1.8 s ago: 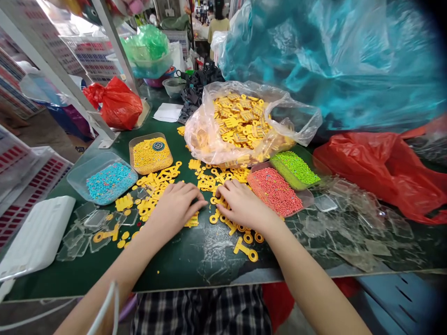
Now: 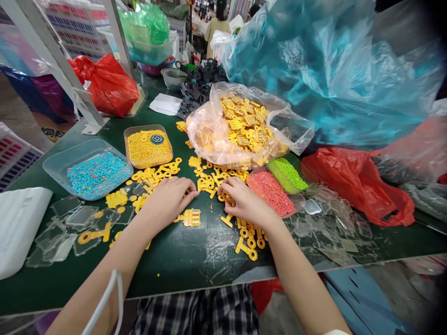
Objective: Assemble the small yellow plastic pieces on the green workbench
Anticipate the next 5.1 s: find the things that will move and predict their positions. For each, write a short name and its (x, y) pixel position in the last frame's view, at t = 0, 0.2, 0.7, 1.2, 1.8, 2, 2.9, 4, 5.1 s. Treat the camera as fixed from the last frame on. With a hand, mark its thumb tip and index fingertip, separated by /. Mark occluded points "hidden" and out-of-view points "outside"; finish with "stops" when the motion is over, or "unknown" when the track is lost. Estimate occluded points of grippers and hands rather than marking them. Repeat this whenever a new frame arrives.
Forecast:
small clear plastic cover: hidden hidden hidden hidden hidden (322, 196) (198, 186) (192, 218) (192, 218)
left hand: (198, 193)/(193, 195) (195, 188)/(190, 192) (208, 194)/(208, 194) (200, 187)/(199, 186) (197, 188)/(198, 189) (193, 185)/(195, 186) (200, 193)/(199, 194) (188, 229)/(199, 201) (188, 226)/(198, 207)
right hand: (228, 201)/(220, 199) (230, 192)/(222, 190) (221, 187)/(205, 186) (317, 152)/(299, 156) (316, 208)/(317, 205) (317, 204)/(322, 205) (204, 189)/(207, 189) (198, 226)/(197, 212) (198, 228)/(197, 215)

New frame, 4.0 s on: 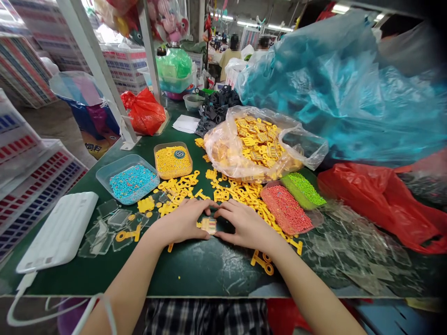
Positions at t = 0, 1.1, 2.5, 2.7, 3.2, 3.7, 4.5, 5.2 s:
left hand: (206, 236)/(216, 210) (206, 233)/(215, 216) (204, 214)/(214, 192) (207, 215)/(215, 200) (212, 213)/(217, 209) (216, 213)/(220, 212) (215, 206)/(216, 197) (216, 200)/(218, 191)
right hand: (216, 233)/(214, 220) (215, 236)/(214, 224) (230, 158)/(233, 146) (228, 173)/(229, 160) (233, 197)/(223, 188) (223, 210)/(218, 199) (224, 202)/(220, 202) (227, 200)/(221, 200)

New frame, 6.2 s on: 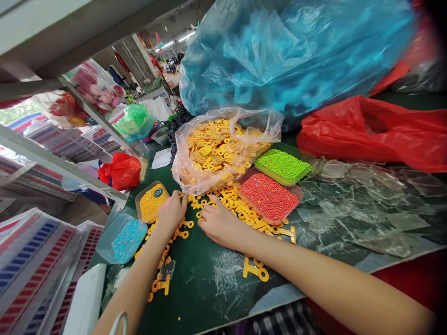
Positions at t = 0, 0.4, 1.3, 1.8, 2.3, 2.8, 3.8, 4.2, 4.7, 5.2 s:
yellow slotted plastic frame with ring handle: hidden hidden (197, 242) (199, 244) (200, 246) (200, 244) (195, 245) (195, 244) (195, 245) (193, 251)
left hand: (186, 194)/(181, 197) (195, 192)/(186, 201) (190, 235)/(195, 227) (197, 240)/(202, 239) (199, 246)/(203, 245) (201, 249)/(195, 252) (130, 226)/(132, 226) (143, 232)/(140, 233) (141, 232)/(138, 235) (145, 234)/(141, 237)
right hand: (202, 226)/(205, 228) (204, 225)/(206, 226) (200, 251)/(203, 238) (202, 250)/(201, 238) (202, 250)/(202, 240) (200, 251)/(203, 240) (199, 250)/(200, 249) (200, 249)/(202, 247) (198, 251)/(202, 250) (196, 257)/(199, 255)

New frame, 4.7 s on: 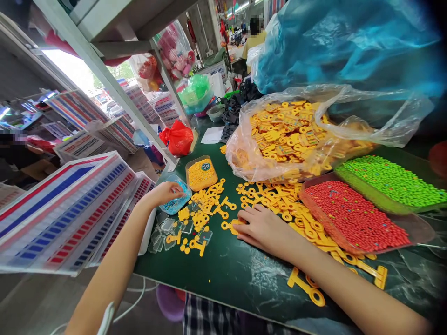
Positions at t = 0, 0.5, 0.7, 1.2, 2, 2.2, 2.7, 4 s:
left hand: (187, 194)/(183, 195) (189, 197)/(185, 198) (186, 193)/(183, 196) (226, 211)/(226, 212) (237, 221)/(243, 221) (238, 223)/(243, 222) (237, 220)/(240, 219) (233, 225)/(231, 228)
right hand: (238, 233)/(240, 233) (235, 237)/(237, 237) (234, 239)/(233, 232) (239, 242)/(241, 227) (240, 240)/(245, 227) (239, 239)/(245, 227) (239, 241)/(245, 228) (238, 243)/(245, 231)

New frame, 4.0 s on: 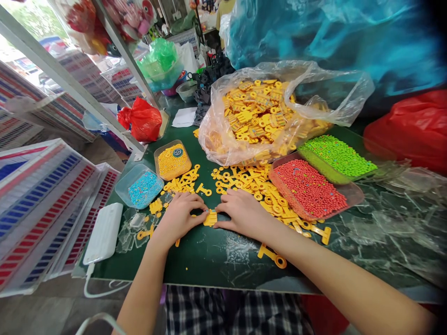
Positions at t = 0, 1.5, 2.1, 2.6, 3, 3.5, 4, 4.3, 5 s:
left hand: (208, 212)/(207, 215) (135, 187)/(135, 187) (208, 214)/(214, 206) (206, 214)/(214, 207) (204, 211)/(212, 207) (187, 162)/(185, 163) (189, 160)/(182, 160) (200, 180)/(199, 180) (212, 215)/(213, 214)

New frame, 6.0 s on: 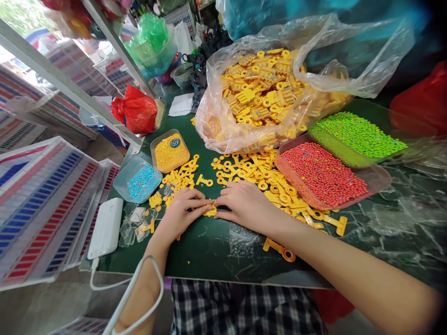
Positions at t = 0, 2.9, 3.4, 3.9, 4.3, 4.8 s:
left hand: (212, 207)/(215, 207) (208, 211)/(210, 211) (209, 213)/(214, 208) (204, 207)/(208, 201) (208, 210)/(211, 205) (207, 212)/(211, 205)

